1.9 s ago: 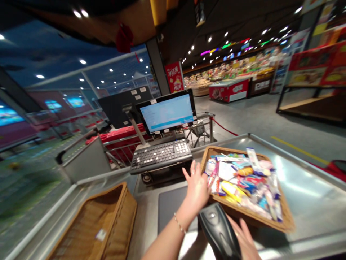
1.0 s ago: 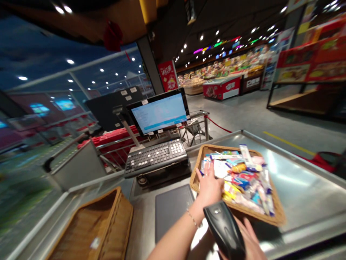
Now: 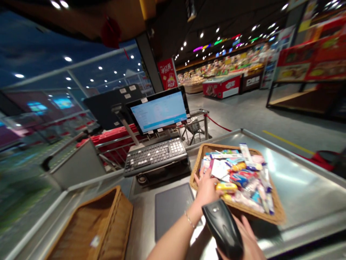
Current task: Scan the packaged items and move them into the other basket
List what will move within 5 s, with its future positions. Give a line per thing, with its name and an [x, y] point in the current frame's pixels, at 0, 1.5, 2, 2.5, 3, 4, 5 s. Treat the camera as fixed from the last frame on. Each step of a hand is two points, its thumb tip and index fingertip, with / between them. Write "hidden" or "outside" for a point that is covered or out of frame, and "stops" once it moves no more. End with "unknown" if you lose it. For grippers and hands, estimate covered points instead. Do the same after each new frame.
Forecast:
small yellow packet: [226, 186] [196, 177] [189, 178] [180, 179] [172, 182] [168, 183] [162, 187]
black barcode scanner: [222, 227] [213, 222] [208, 223] [202, 224] [198, 225] [195, 229] [189, 234]
left hand: [222, 191]/[221, 186] [187, 181]/[191, 177] [181, 183]/[184, 179] [174, 186]/[177, 181] [166, 188]/[169, 183] [162, 190]/[165, 184] [156, 195]/[159, 187]
right hand: [220, 242]/[216, 217] [222, 241]/[212, 214] [216, 239]/[207, 210] [207, 240]/[200, 216] [207, 244]/[196, 214] [209, 248]/[193, 213] [204, 251]/[186, 219]

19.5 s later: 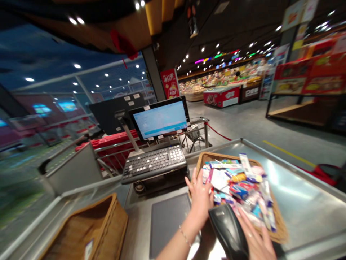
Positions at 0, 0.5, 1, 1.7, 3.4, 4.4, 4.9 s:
flat white packet: [220, 179] [220, 179] [220, 179] [218, 183] [186, 179] [178, 180] [174, 182]
black barcode scanner: [228, 230] [230, 230] [229, 230] [229, 230] [215, 234] [207, 238] [201, 239]
left hand: [214, 193]/[213, 187] [212, 185]/[210, 181] [215, 182]/[210, 178] [221, 197]/[208, 172] [185, 188]/[178, 171] [177, 192]/[170, 172] [172, 194]/[166, 174]

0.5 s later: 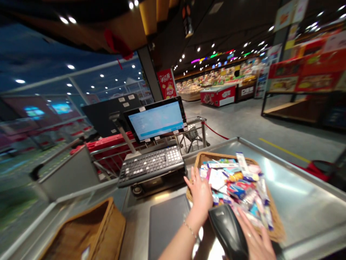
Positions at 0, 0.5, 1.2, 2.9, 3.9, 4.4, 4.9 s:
flat white packet: [217, 179] [217, 179] [216, 183] [183, 181] [175, 182] [171, 184] [166, 186]
black barcode scanner: [228, 231] [227, 231] [227, 231] [214, 236] [205, 240] [199, 242] [193, 244]
left hand: [210, 185]/[208, 181] [212, 183]/[208, 178] [219, 197]/[206, 173] [182, 190]/[175, 172] [174, 194]/[167, 174] [169, 196]/[163, 176] [165, 197]/[158, 180]

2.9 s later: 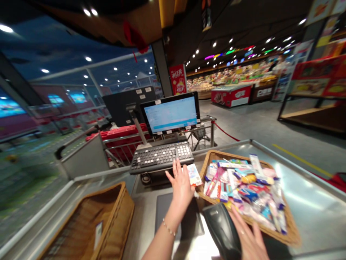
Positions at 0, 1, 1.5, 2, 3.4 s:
flat white packet: [193, 175] [185, 175] [181, 177] [176, 178] [159, 184]
black barcode scanner: [222, 230] [214, 232] [208, 232] [202, 233] [182, 242]
left hand: [192, 183]/[185, 166] [183, 186]/[178, 167] [178, 187]/[173, 168] [174, 188]/[168, 171] [157, 195]/[151, 178]
right hand: [227, 246]/[221, 213] [222, 237]/[213, 210] unknown

